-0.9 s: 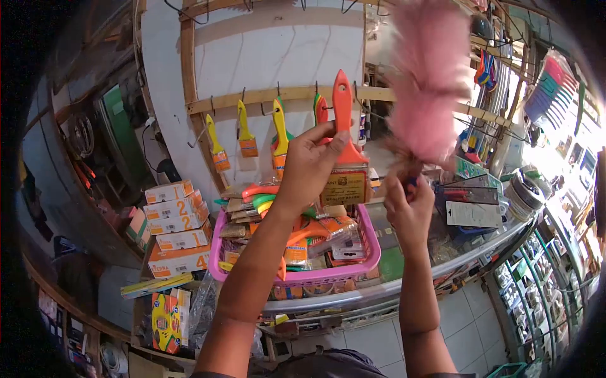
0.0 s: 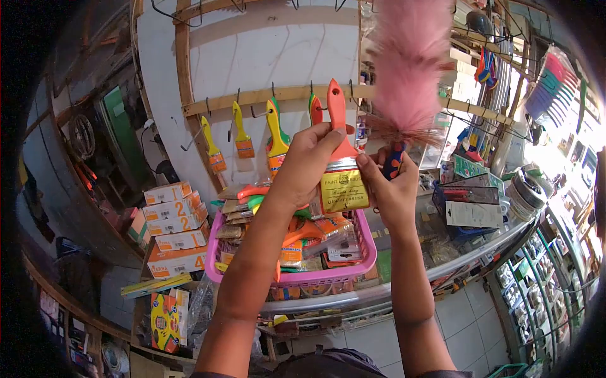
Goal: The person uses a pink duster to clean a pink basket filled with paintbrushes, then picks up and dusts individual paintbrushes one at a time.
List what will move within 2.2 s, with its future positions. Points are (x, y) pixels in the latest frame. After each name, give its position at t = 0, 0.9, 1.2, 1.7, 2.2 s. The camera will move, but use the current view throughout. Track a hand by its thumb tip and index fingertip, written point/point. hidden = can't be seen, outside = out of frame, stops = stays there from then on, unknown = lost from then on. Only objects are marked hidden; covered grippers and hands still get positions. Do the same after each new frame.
pink feather duster: (409, 76) (331, 97) (361, 140) (377, 219) (382, 232)
wide red-orange paintbrush with gold label: (342, 157) (324, 147) (322, 140) stops
left hand: (342, 129)/(351, 131) (322, 135)/(319, 132) (317, 135)/(312, 127) (289, 199)/(299, 189) (286, 246)/(281, 228)
right hand: (362, 154)/(379, 166) (341, 157)/(349, 152) (375, 197)/(379, 192) (394, 262)/(397, 256) (389, 267)/(392, 261)

